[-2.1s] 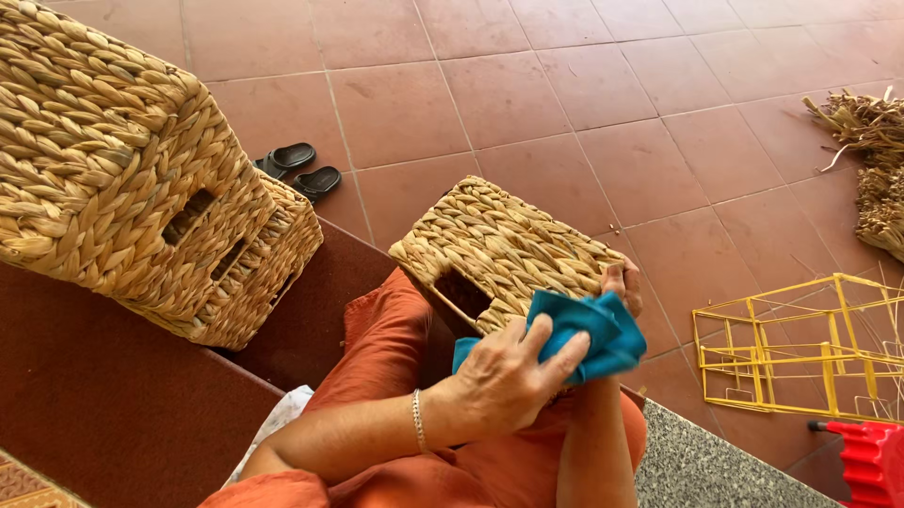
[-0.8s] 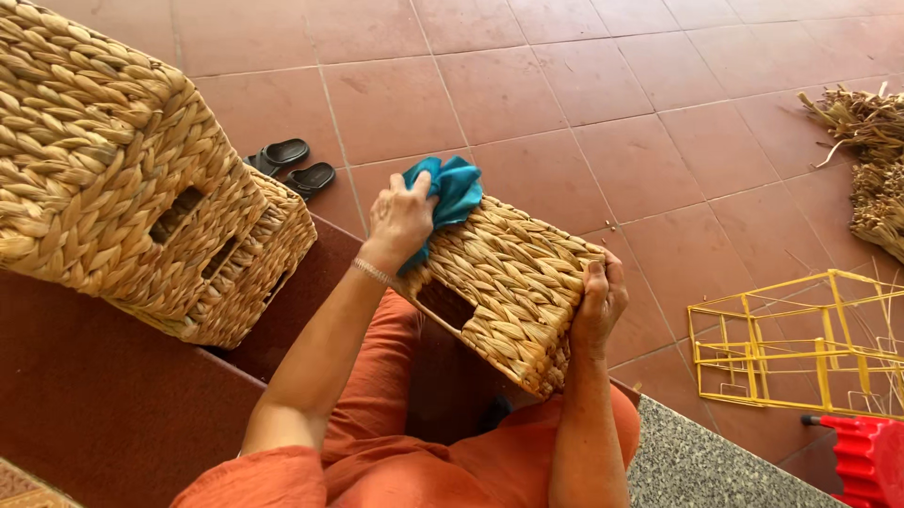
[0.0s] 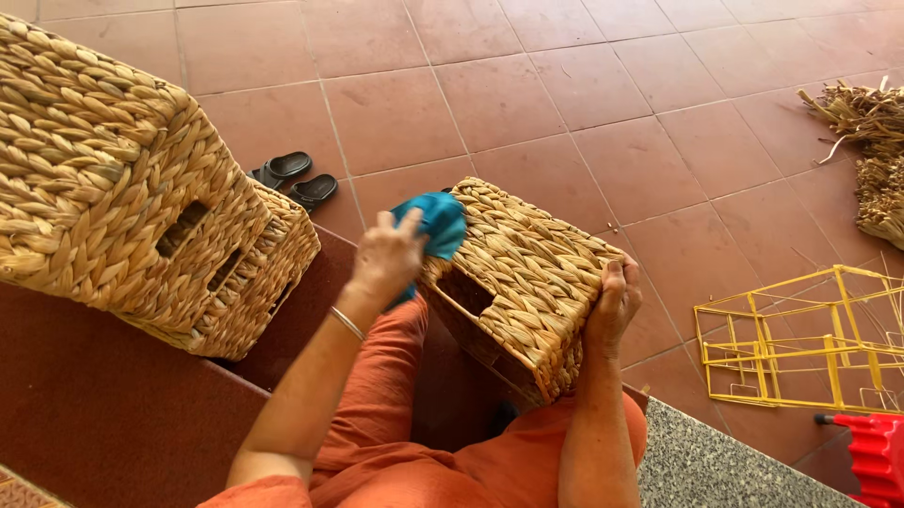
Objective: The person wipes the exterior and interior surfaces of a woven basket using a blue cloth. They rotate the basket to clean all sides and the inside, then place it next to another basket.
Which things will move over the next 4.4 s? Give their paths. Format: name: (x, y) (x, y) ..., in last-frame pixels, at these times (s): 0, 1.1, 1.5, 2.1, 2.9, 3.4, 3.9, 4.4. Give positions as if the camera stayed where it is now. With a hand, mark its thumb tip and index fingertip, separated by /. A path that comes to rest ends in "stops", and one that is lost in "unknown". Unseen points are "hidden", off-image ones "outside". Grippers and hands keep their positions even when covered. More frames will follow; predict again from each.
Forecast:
rectangular woven basket: (514, 285) (508, 269) (522, 299) (493, 274) (521, 273) (547, 295) (582, 311) (581, 304)
blue cloth: (434, 226) (611, 314) (498, 189) (582, 301) (613, 340) (438, 235) (473, 248) (480, 271)
left hand: (427, 236)/(418, 204) (579, 357)/(602, 315) (487, 189)/(483, 161) (543, 338)/(571, 304) (580, 377)/(610, 337) (420, 229)/(424, 212) (454, 246)/(462, 233) (461, 266)/(466, 246)
right hand: (618, 264)/(606, 255) (621, 276)/(604, 263) (625, 276)/(612, 262) (617, 272)/(603, 255) (643, 292)/(622, 277) (672, 293)/(650, 279) (686, 321)/(707, 312) (654, 325)/(695, 310)

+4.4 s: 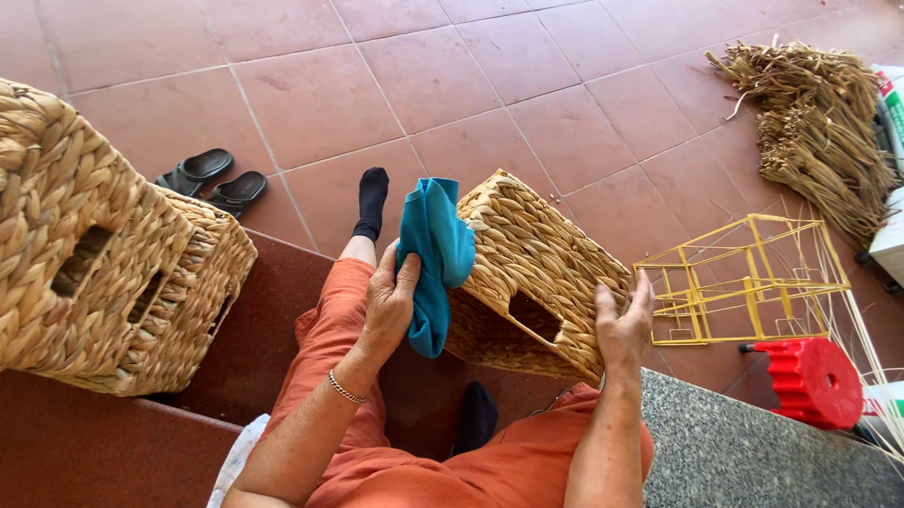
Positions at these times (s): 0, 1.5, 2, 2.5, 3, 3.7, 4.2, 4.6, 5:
rectangular woven basket: (534, 277) (551, 311) (538, 309) (554, 316) (556, 321) (533, 305) (553, 313) (527, 297) (547, 320)
blue cloth: (434, 257) (458, 260) (641, 306) (480, 263) (492, 255) (642, 289) (447, 270) (626, 275) (416, 275)
left hand: (414, 254)/(416, 233) (465, 268)/(455, 241) (603, 314)/(625, 284) (490, 277)/(480, 246) (483, 267)/(489, 241) (608, 321)/(630, 287) (453, 277)/(446, 251) (590, 304)/(601, 270) (421, 278)/(412, 255)
right hand: (601, 287)/(634, 268) (650, 378)/(676, 335) (658, 389)/(681, 348) (652, 383)/(677, 339) (649, 385)/(677, 346) (653, 388)/(674, 343) (646, 380)/(669, 335) (649, 384)/(674, 343) (642, 376)/(666, 336)

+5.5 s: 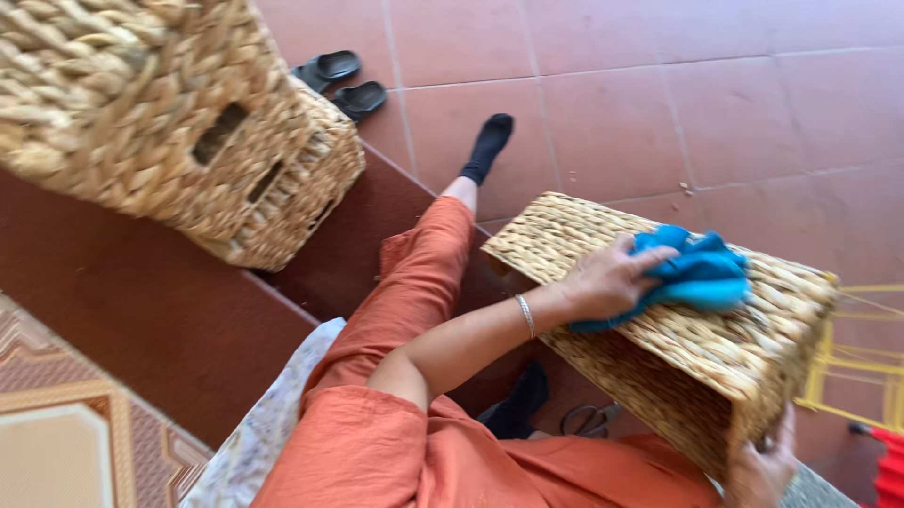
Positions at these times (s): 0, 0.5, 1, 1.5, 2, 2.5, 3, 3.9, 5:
rectangular woven basket: (675, 333) (673, 315) (666, 328) (628, 303) (632, 321) (641, 325) (645, 321) (519, 251) (534, 250)
blue cloth: (685, 271) (576, 234) (579, 216) (702, 285) (494, 224) (497, 234) (496, 231) (562, 185) (505, 165)
left hand: (659, 285)/(678, 253) (576, 257)/(580, 226) (570, 222)/(577, 200) (668, 330)/(696, 294) (497, 222)/(494, 198) (503, 231)/(491, 209) (500, 229)/(500, 215) (528, 219)/(550, 156) (477, 187)/(491, 160)
right hand: (736, 415)/(786, 402) (745, 404)/(785, 385) (729, 424)/(775, 406) (734, 430)/(777, 388) (722, 428)/(768, 391) (744, 429)/(787, 403) (796, 444)/(796, 386) (612, 331)/(599, 327) (648, 228)/(643, 203)

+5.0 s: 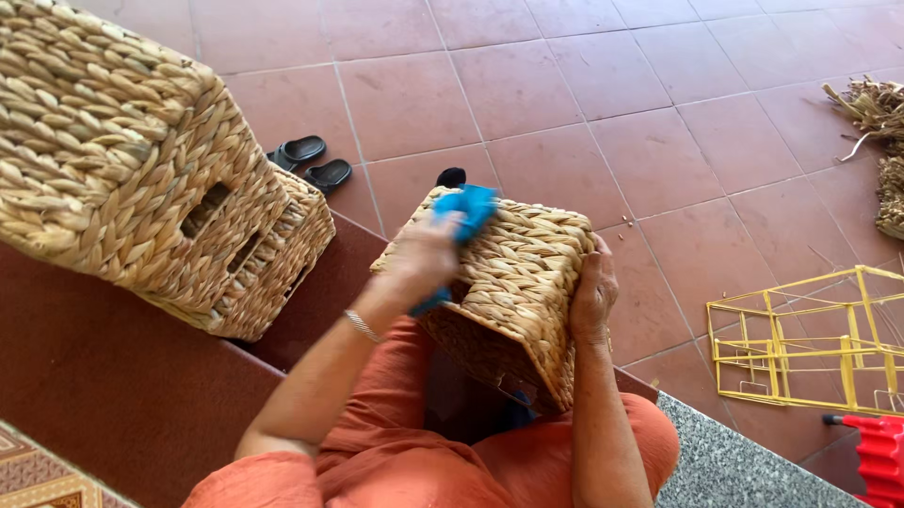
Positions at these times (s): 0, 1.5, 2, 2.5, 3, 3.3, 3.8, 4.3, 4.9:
rectangular woven basket: (501, 289) (496, 284) (482, 286) (471, 292) (465, 275) (485, 288) (467, 276) (470, 291) (486, 304)
blue cloth: (463, 216) (492, 207) (571, 263) (392, 218) (592, 270) (452, 211) (556, 235) (374, 222) (554, 248)
left hand: (440, 238)/(450, 213) (476, 214)/(477, 193) (528, 296)/(553, 263) (382, 214)/(371, 195) (562, 299)/(581, 257) (441, 206)/(437, 182) (534, 270)/(543, 232) (374, 215)/(371, 201) (526, 257)/(533, 224)
right hand: (597, 254)/(589, 234) (583, 254)/(578, 235) (570, 262)/(564, 244) (549, 253)/(547, 234) (568, 260)/(560, 243) (559, 254)/(554, 236) (570, 260)/(565, 244) (555, 253)/(551, 235) (575, 262)/(568, 243)

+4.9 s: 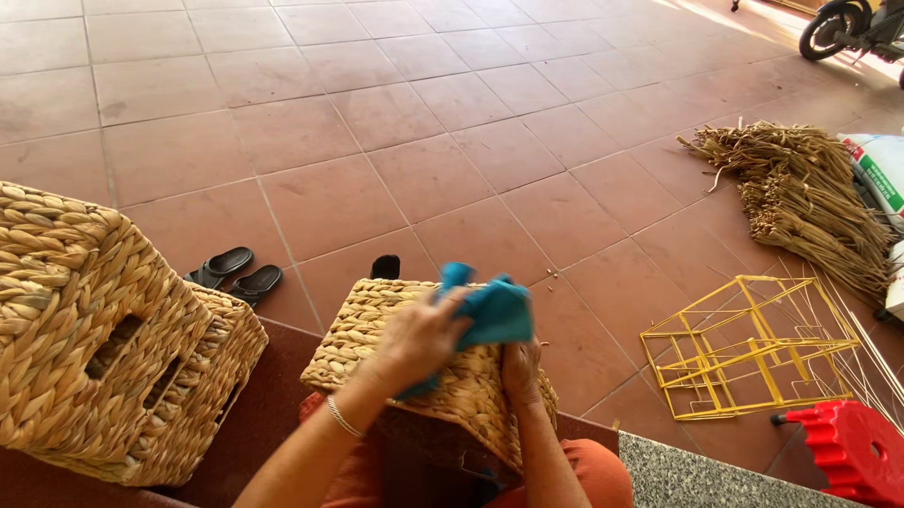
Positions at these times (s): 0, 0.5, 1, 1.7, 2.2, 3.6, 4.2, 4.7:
rectangular woven basket: (438, 378) (431, 371) (445, 368) (429, 359) (459, 364) (557, 376) (569, 420) (569, 412)
blue cloth: (487, 310) (370, 313) (381, 293) (498, 323) (336, 355) (470, 352) (616, 337) (421, 370)
left hand: (463, 324)/(464, 292) (373, 336)/(364, 308) (367, 300)/(363, 283) (475, 352)/(472, 313) (334, 338)/(344, 338) (459, 344)/(463, 332) (613, 392)/(615, 348) (435, 373)/(421, 358)
right hand: (511, 319)/(502, 303) (496, 315)/(488, 298) (518, 317)/(509, 301) (549, 318)/(533, 303) (557, 311)/(545, 294) (621, 440)/(656, 378) (700, 493)/(718, 428) (692, 480)/(710, 414)

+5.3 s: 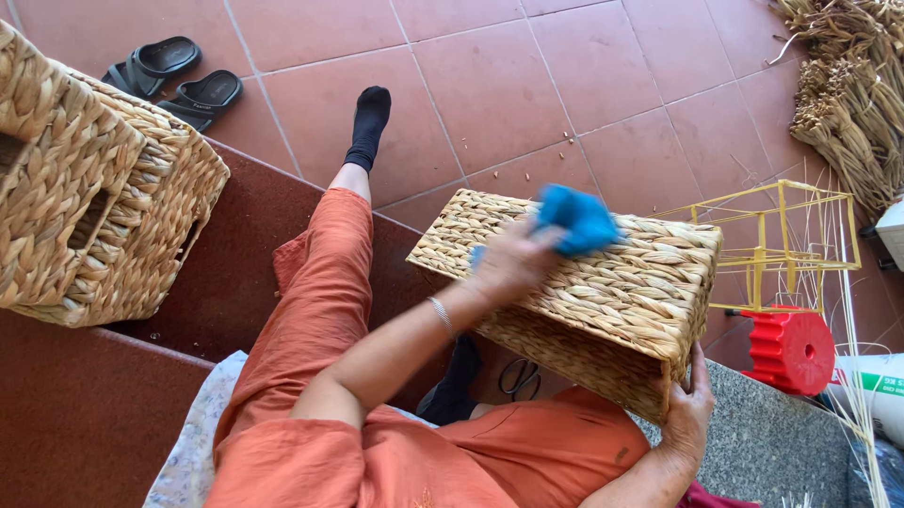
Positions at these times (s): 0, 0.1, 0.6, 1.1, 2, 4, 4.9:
rectangular woven basket: (582, 299) (577, 298) (548, 288) (558, 291) (566, 288) (555, 286) (496, 245)
blue cloth: (572, 222) (478, 200) (650, 244) (430, 201) (421, 213) (418, 240) (388, 211)
left hand: (551, 253)/(563, 233) (476, 224)/(475, 207) (626, 295)/(638, 259) (437, 212)/(428, 197) (426, 218)/(415, 203) (425, 233)/(418, 213) (397, 207)/(390, 195)
right hand: (664, 371)/(690, 339) (660, 368)/(689, 337) (664, 373)/(692, 331) (652, 366)/(686, 322) (665, 360)/(700, 306) (667, 370)/(695, 322) (559, 303)/(603, 249)

